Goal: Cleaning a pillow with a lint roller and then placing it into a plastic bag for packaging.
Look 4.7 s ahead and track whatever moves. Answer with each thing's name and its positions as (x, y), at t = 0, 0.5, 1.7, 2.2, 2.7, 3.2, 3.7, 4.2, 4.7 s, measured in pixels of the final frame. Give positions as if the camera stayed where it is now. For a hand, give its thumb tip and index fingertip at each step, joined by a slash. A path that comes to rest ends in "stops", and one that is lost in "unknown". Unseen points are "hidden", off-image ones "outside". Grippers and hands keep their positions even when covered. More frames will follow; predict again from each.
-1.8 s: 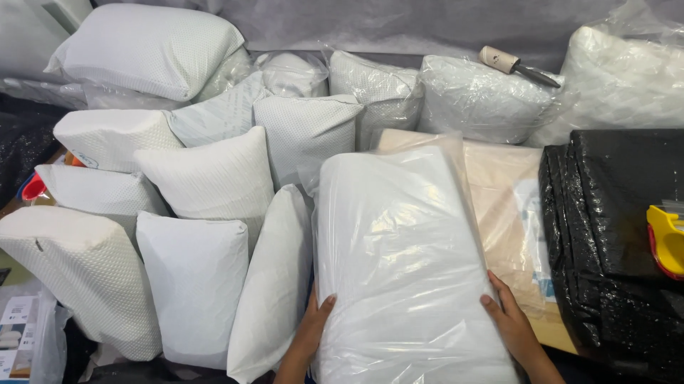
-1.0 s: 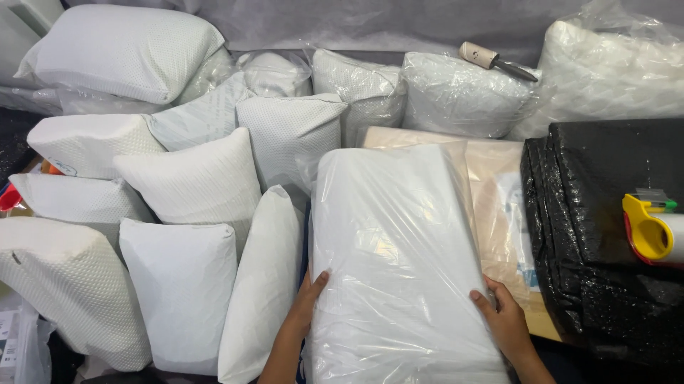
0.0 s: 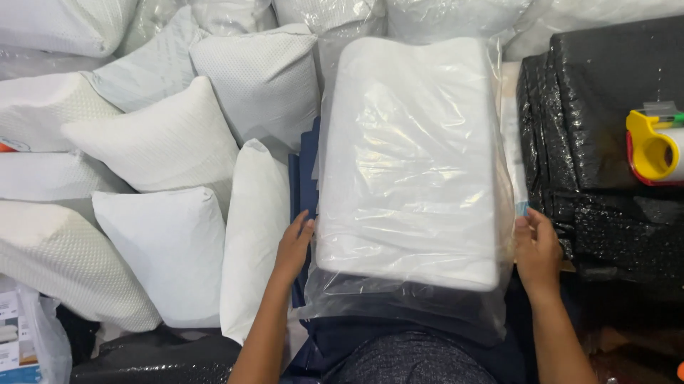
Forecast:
white contour pillow in clear plastic bag: (411, 171) (411, 174) (413, 173) (413, 173) (414, 179) (343, 159) (392, 126) (488, 154) (443, 165)
left hand: (311, 217)/(306, 210) (315, 308)/(304, 275) (299, 306)/(294, 293) (311, 230)/(309, 220) (339, 229)/(331, 204) (289, 220)/(244, 179) (339, 208)/(323, 141) (387, 215)/(378, 210) (358, 230)/(330, 197)
right hand: (519, 217)/(527, 210) (486, 320)/(521, 286) (530, 345)/(529, 300) (518, 247)/(531, 223) (484, 241)/(505, 216) (433, 233)/(439, 208) (485, 219)/(470, 195) (618, 215)/(598, 176) (529, 229)/(546, 180)

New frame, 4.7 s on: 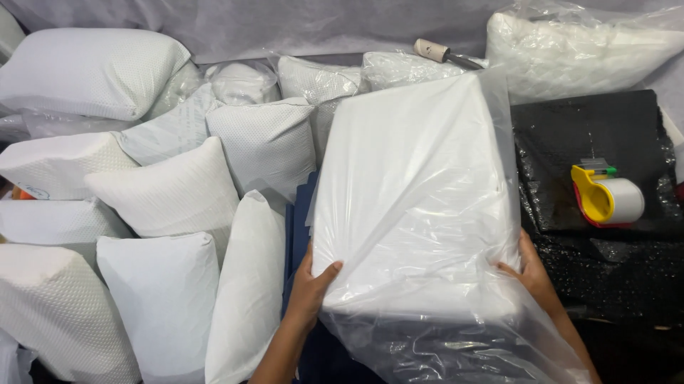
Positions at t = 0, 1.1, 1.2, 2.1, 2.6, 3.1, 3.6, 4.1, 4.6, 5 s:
white contour pillow in clear plastic bag: (417, 208) (395, 213) (397, 217) (393, 215) (388, 208) (393, 213) (395, 217) (388, 209) (387, 206) (389, 220)
left hand: (341, 260)/(319, 235) (352, 294)/(333, 257) (359, 305)/(339, 262) (356, 317)/(319, 264) (327, 309)/(290, 273) (324, 344)/(307, 309) (309, 244)/(306, 236) (306, 240)/(299, 226) (303, 292)/(307, 281) (315, 319)/(299, 297)
right hand: (492, 261)/(505, 220) (482, 275)/(488, 253) (489, 277)/(499, 258) (447, 316)/(464, 270) (458, 327)/(497, 272) (504, 347)/(509, 318) (464, 304)/(479, 256) (460, 280)/(474, 245) (463, 308)/(479, 259) (473, 333)/(500, 282)

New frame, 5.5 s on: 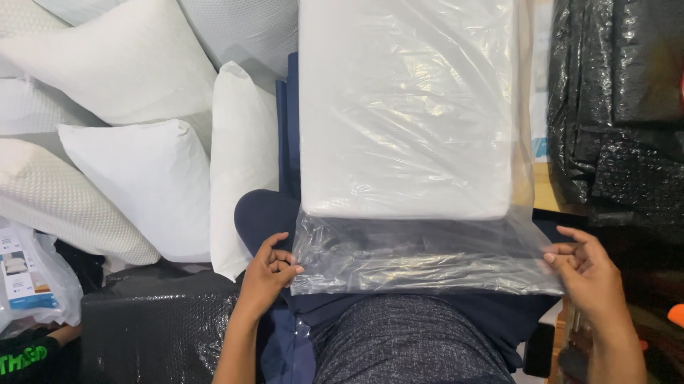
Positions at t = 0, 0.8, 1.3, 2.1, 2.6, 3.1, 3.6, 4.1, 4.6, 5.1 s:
white contour pillow in clear plastic bag: (408, 115) (410, 85) (418, 94) (417, 102) (414, 102) (414, 94) (416, 104) (417, 111) (417, 113) (418, 118)
left hand: (301, 266)/(288, 235) (297, 152)/(317, 151) (296, 150)/(303, 157) (350, 136)/(334, 100) (362, 165)/(350, 121) (364, 242)/(365, 187) (320, 308)/(318, 278) (312, 298)/(311, 289) (290, 290)/(298, 287) (302, 296)/(295, 279)
right hand: (549, 257)/(560, 229) (495, 191)/(529, 154) (492, 195)/(532, 159) (481, 110)/(516, 61) (454, 153)/(478, 93) (458, 236)/(486, 171) (497, 318)/(491, 287) (533, 301)/(523, 283) (559, 314)/(560, 299) (552, 301)/(548, 294)

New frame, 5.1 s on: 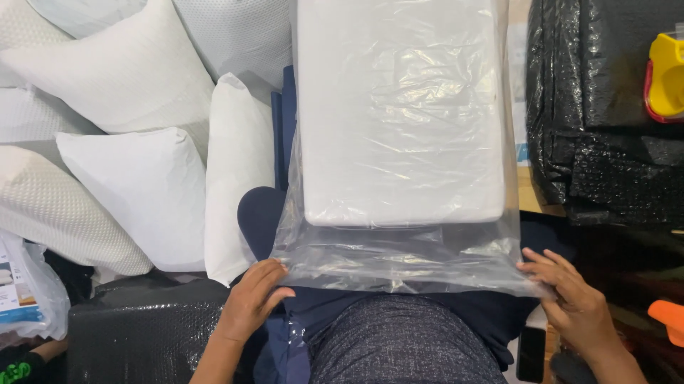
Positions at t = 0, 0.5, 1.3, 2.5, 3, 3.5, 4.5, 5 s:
white contour pillow in clear plastic bag: (402, 117) (401, 114) (392, 109) (387, 105) (393, 99) (391, 105) (395, 96) (396, 91)
left hand: (292, 290)/(285, 273) (266, 267)/(274, 262) (255, 222)/(262, 220) (252, 205)/(269, 218) (256, 202)/(266, 220) (255, 195)/(268, 214) (287, 178)/(288, 196) (308, 172)/(315, 189)
right hand: (533, 290)/(528, 282) (527, 291)/(515, 279) (550, 226)/(537, 226) (561, 208)/(549, 212) (559, 202)/(541, 210) (542, 188)/(542, 196) (509, 173)/(501, 180) (498, 173)/(490, 177)

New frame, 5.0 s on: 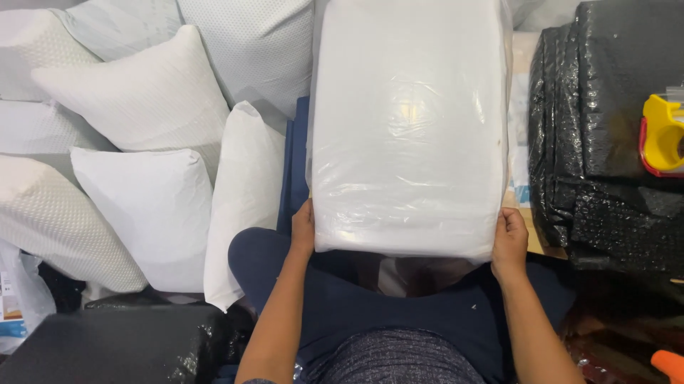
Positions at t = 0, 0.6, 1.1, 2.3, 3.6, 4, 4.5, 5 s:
yellow and red tape dispenser: (663, 132) (663, 132) (663, 132) (663, 132) (643, 126) (437, 200) (426, 257) (418, 268)
left hand: (318, 199)/(323, 216) (299, 207)/(299, 202) (389, 216)/(386, 215) (389, 215)/(388, 216) (423, 211)/(426, 194) (451, 209)/(434, 165) (444, 265)/(442, 210) (438, 240)/(439, 221)
right hand: (503, 210)/(495, 214) (506, 211)/(498, 214) (515, 211)/(503, 215) (417, 226)/(421, 219) (627, 174)/outside (445, 261)/(476, 223) (447, 238)/(452, 218) (449, 236)/(456, 238)

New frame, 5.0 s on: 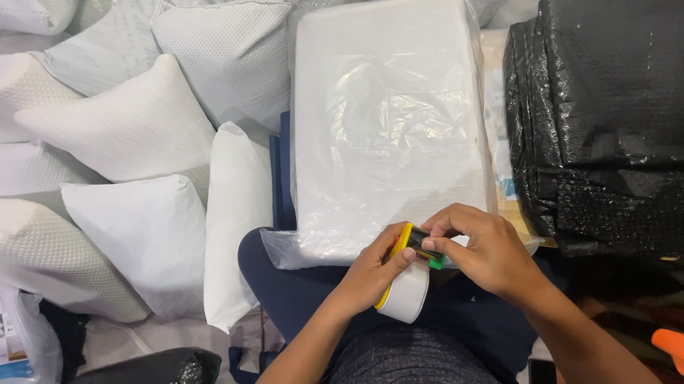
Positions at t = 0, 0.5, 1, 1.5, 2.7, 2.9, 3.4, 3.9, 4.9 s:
yellow and red tape dispenser: (407, 273) (407, 274) (408, 271) (402, 272) (388, 234) (408, 228) (466, 219) (549, 195) outside
left hand: (416, 247)/(420, 227) (429, 249)/(420, 225) (424, 251)/(422, 238) (424, 255)/(421, 248) (397, 215)/(399, 205) (403, 193)/(409, 195) (445, 175)/(465, 187) (473, 168)/(481, 147) (431, 243)/(433, 217)
right hand: (429, 242)/(435, 243) (435, 232)/(440, 237) (432, 238)/(434, 240) (445, 235)/(425, 247) (444, 216)/(442, 224) (459, 214)/(446, 219) (499, 216)/(472, 221) (583, 196)/(567, 192) (603, 166)/(594, 155)

